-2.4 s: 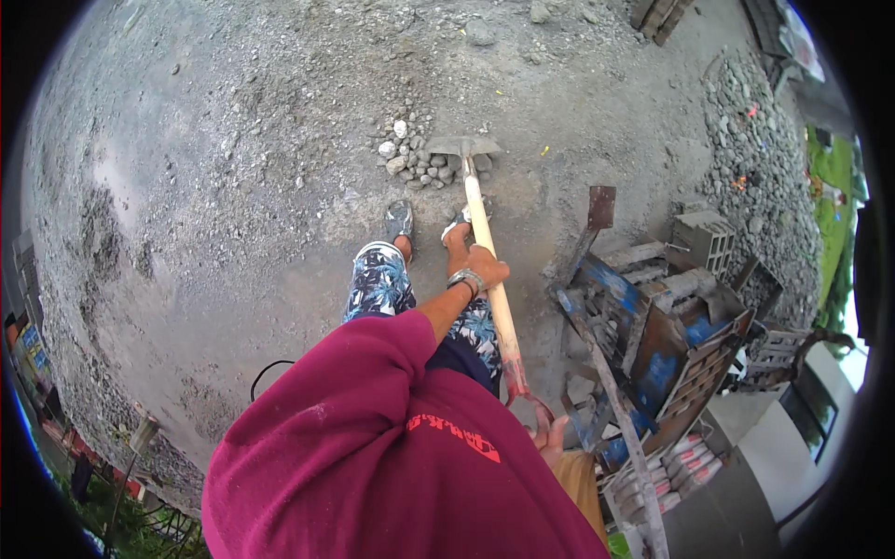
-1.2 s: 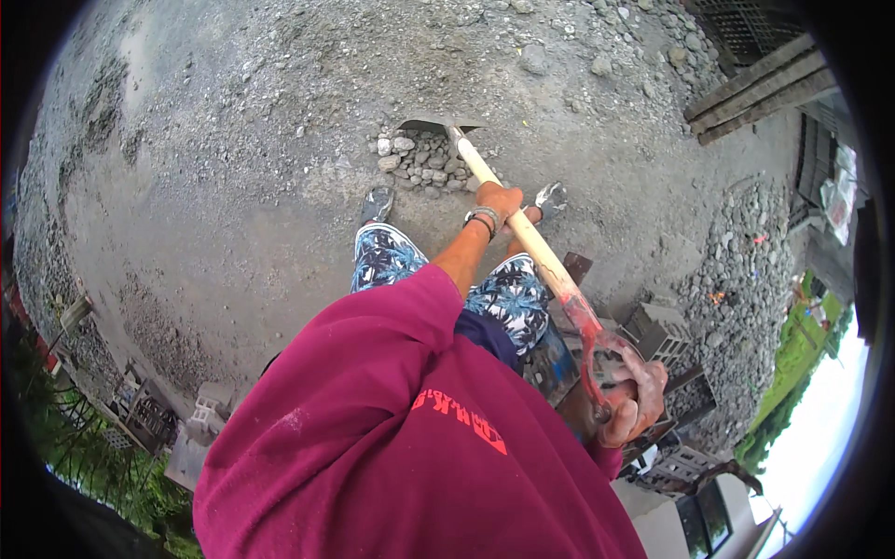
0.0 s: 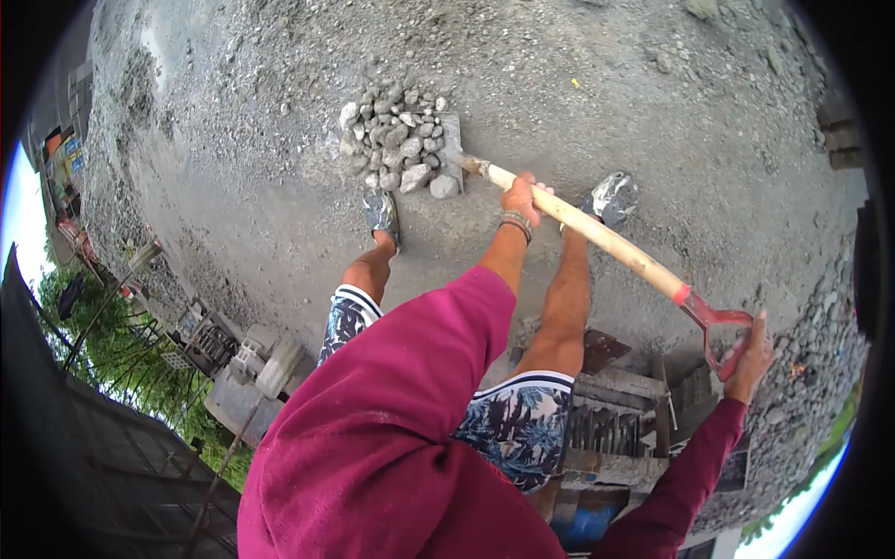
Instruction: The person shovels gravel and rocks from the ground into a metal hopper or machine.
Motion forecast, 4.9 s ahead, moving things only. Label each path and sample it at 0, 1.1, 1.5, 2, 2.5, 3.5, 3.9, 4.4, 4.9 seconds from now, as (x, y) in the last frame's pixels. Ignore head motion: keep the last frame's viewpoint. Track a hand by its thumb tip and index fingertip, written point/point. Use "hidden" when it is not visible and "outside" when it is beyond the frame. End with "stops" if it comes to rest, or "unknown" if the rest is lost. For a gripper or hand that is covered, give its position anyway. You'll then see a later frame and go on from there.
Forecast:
shovel with wooden shaft and red grip: (559, 210) (312, 358) (536, 419) (668, 519) (264, 422) (244, 318) (302, 338) (282, 308) (258, 359)
bunch of large grey rocks: (396, 138) (135, 263) hidden hidden hidden hidden hidden hidden hidden
bunch of small grey rocks: hidden (334, 138) (334, 138) (334, 138) (334, 138) (334, 138) (323, 154) (349, 167) (286, 225)
left hand: (534, 173)/(534, 177) (299, 283)/(302, 284) (586, 408)/(579, 389) (653, 514)/(654, 490) (308, 262)/(332, 272) (270, 255)/(288, 259) (355, 292)/(371, 291) (332, 263)/(333, 251) (298, 353)/(304, 332)
right hand: (766, 308)/(748, 333) (488, 475)/(469, 478) (450, 466)/(435, 463) (511, 555)/(509, 545) outside (264, 487)/(263, 461) (351, 538)/(352, 518) (340, 529)/(343, 497) (274, 524)/(277, 503)

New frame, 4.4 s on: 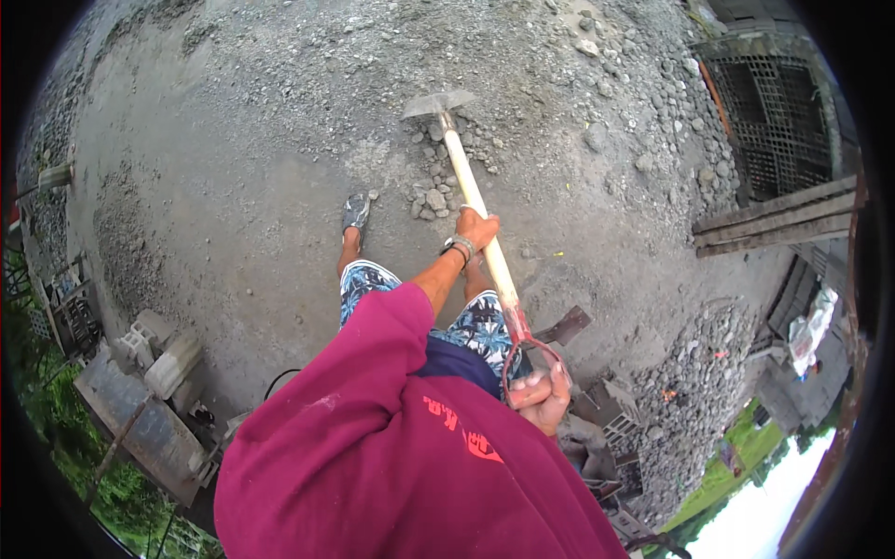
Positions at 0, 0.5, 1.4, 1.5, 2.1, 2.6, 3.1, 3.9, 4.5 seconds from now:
shovel with wooden shaft and red grip: (482, 228) (403, 274) (391, 286) (414, 284) (394, 287) (402, 254) (551, 292) (563, 333) (518, 310)
bunch of small grey rocks: (441, 175) (401, 188) (386, 184) (391, 191) (410, 193) (411, 183) (419, 195) (419, 195) (437, 198)
left hand: (493, 219)/(469, 217) (429, 281)/(411, 273) (416, 295)/(403, 284) (437, 288)/(423, 277) (416, 285)/(406, 280) (434, 230)/(431, 235) (539, 255)/(535, 259) (553, 310)/(550, 314) (518, 292)/(516, 296)
right hand: (562, 367)/(546, 349) (438, 455)/(425, 432) (375, 474)/(367, 446) (378, 447)/(382, 423) (367, 435)/(371, 420) (301, 397)/(336, 345) (588, 432)/(623, 393) (643, 443)/(639, 446) (609, 422)/(605, 424)

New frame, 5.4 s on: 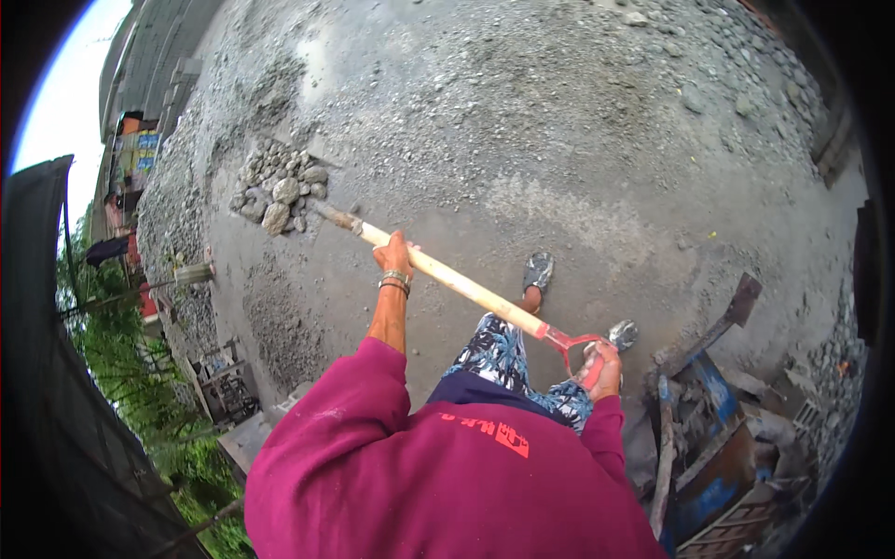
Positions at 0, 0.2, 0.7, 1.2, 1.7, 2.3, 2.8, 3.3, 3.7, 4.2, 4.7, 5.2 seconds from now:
shovel with wooden shaft and red grip: (422, 263) (476, 319) (783, 420) (672, 382) (558, 330) (558, 241) (533, 175) (540, 159) (526, 172) (496, 229) (397, 285) (228, 332)
bunch of small grey rocks: (280, 189) (347, 210) hidden hidden hidden hidden hidden hidden hidden hidden hidden hidden
left hand: (399, 230)/(396, 239) (448, 279)/(444, 282) (817, 399)/(813, 371) (683, 370)/(666, 357) (582, 336)/(577, 340) (587, 261)/(584, 266) (554, 190)/(555, 196) (532, 151)/(537, 163) (517, 149)/(518, 155) (495, 197)/(494, 203) (422, 261)/(424, 266) (214, 327)/(218, 328)
right hand: (599, 344)/(599, 347) (614, 414)/(614, 414) (642, 492)/(641, 490) (613, 551)/(621, 540) (609, 469)/(601, 464) (621, 332)/(625, 318) (584, 232)/(586, 223) (606, 217)/(606, 219) (612, 246)/(611, 249) (587, 376)/(583, 372) (404, 397)/(417, 384) (270, 347)/(261, 337)

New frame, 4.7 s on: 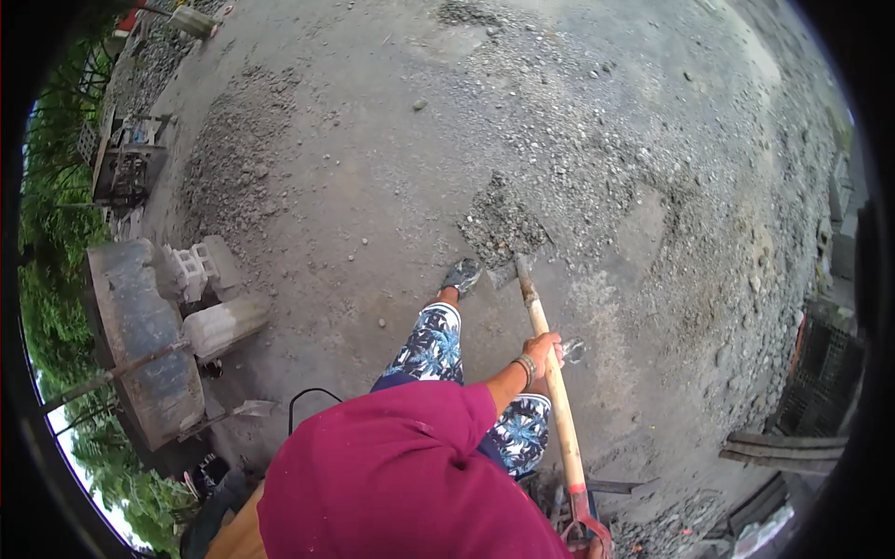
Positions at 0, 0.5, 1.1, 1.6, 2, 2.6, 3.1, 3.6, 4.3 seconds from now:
shovel with wooden shaft and red grip: (551, 366) (229, 215) (542, 403) (585, 392) (583, 382) (636, 348) (666, 282) (625, 282) (592, 342)
left hand: (559, 336)/(556, 340) (190, 151)/(197, 159) (546, 376)/(541, 379) (583, 378)/(573, 379) (569, 410)/(563, 406) (616, 367)/(609, 366) (656, 289)/(648, 293) (625, 254)/(619, 256) (595, 316)/(591, 319)
right hand: (591, 537)/(601, 529) (352, 355)/(350, 333) (554, 531)/(556, 524) (579, 496)/(575, 487) (556, 489)/(555, 478) (639, 457)/(637, 438) (691, 368)/(686, 359) (636, 397)/(634, 395) (599, 500)/(596, 494)

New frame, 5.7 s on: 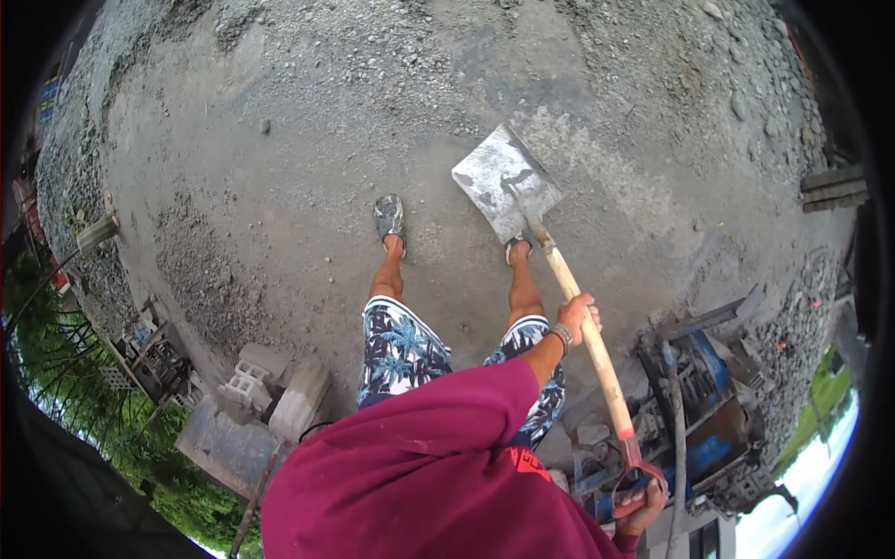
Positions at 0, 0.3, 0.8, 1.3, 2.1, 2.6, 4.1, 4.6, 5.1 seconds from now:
shovel with wooden shaft and red grip: (580, 310) (569, 282) (517, 289) (516, 309) (498, 286) (431, 116) (437, 264) (464, 272) (194, 239)
left hand: (588, 292)/(587, 298) (576, 264)/(574, 270) (530, 272)/(528, 275) (525, 295)/(521, 297) (497, 256)/(496, 260) (435, 86)/(434, 90) (441, 239)/(439, 244) (472, 248)/(471, 253) (187, 200)/(191, 204)
right hand: (660, 476)/(650, 475) (667, 434)/(653, 441) (587, 452)/(573, 452) (586, 451)/(572, 455) (567, 422)/(549, 433) (515, 208)/(500, 224) (548, 424)/(548, 421) (545, 427)/(539, 420) (251, 336)/(261, 332)

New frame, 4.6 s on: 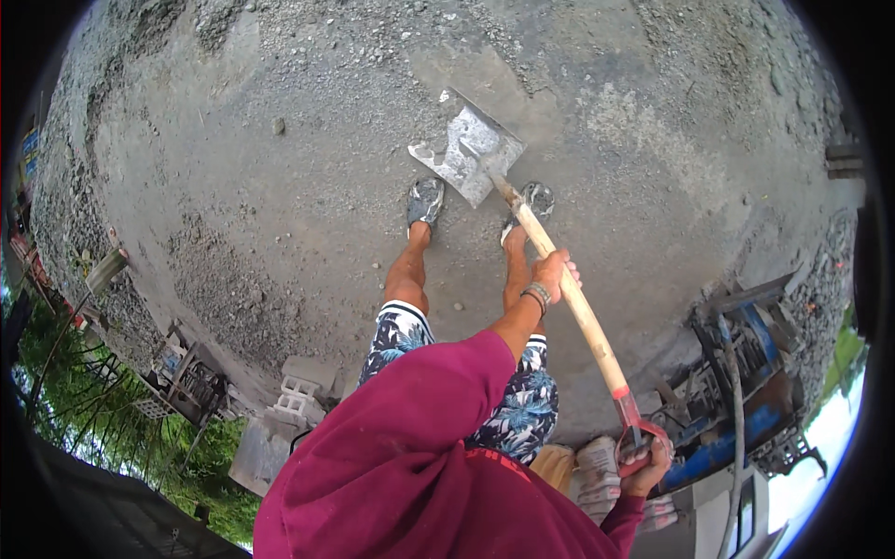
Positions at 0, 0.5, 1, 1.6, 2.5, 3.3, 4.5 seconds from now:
shovel with wooden shaft and red grip: (566, 285) (233, 301) (495, 258) (707, 197) (742, 54) (735, 61) (196, 383)
left hand: (564, 252)/(563, 258) (205, 239)/(211, 243) (483, 200)/(480, 203) (680, 193)/(673, 197) (719, 34)/(707, 35) (702, 15)/(697, 17) (160, 373)/(170, 357)
right hand: (659, 438)/(651, 431) (364, 430)/(380, 427) (576, 456)/(586, 425) (721, 372)/(710, 352) (789, 157)/(781, 149) (791, 249)/(788, 249) (446, 327)/(429, 295)

